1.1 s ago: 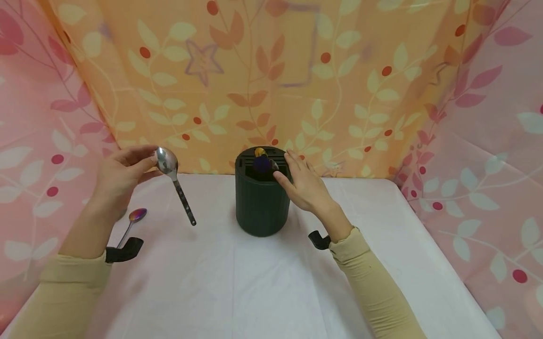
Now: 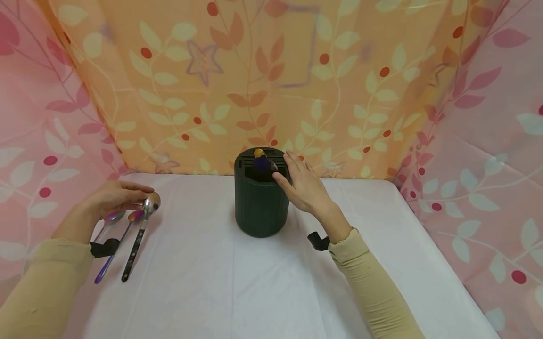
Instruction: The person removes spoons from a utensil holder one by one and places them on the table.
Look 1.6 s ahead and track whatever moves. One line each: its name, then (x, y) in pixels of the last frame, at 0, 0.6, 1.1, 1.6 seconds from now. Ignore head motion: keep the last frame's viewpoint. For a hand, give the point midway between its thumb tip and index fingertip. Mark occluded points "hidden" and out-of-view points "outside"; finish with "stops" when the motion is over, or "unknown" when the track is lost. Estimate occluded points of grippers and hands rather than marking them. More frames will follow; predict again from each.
left hand: (148, 194) (150, 203) (147, 206) unknown

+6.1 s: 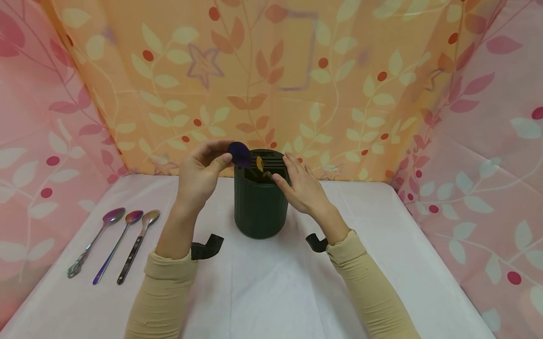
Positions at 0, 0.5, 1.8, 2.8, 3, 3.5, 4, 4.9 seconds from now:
dark purple spoon: (250, 169) (222, 158) (159, 207) (158, 235) stops
left hand: (229, 150) (193, 138) (147, 177) (159, 200) (161, 204) (161, 207) (161, 209) (175, 192)

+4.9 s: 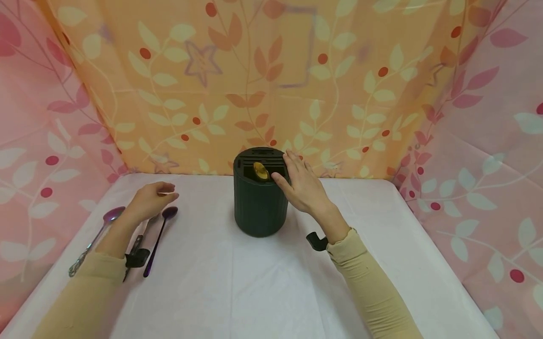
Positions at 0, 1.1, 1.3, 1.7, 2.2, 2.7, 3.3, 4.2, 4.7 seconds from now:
gold spoon: (260, 170) (260, 170) (260, 170) (262, 171) (263, 171) (261, 171) (249, 169) (195, 151) (183, 177)
left hand: (174, 191) (243, 162) (249, 165) (254, 168) (255, 167) (252, 163) (229, 152) (153, 138) (161, 157)

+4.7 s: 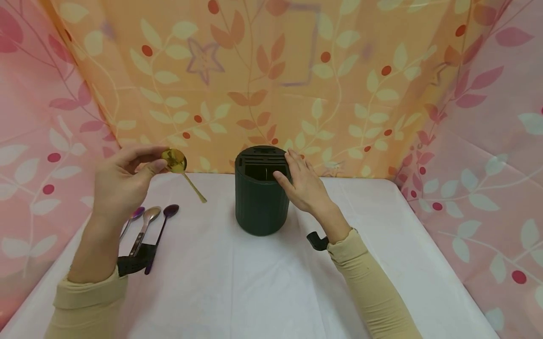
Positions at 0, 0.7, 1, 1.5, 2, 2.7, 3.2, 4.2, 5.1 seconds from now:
gold spoon: (185, 175) (182, 219) (180, 223) (181, 227) (181, 233) (179, 236) (180, 237) (185, 224) (185, 224)
left hand: (163, 155) (180, 181) (181, 187) (183, 189) (186, 199) (184, 204) (185, 203) (203, 157) (262, 167)

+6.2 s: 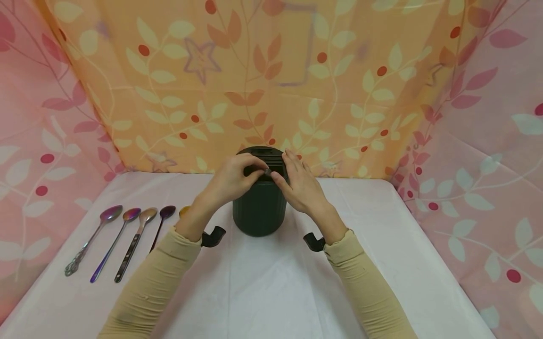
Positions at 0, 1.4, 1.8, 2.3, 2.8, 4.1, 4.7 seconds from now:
silver spoon with pink handle: (267, 172) (257, 166) (244, 156) (209, 143) (184, 156) (198, 232) hidden
left hand: (263, 171) (236, 146) (216, 137) (170, 127) (148, 138) (199, 199) unknown

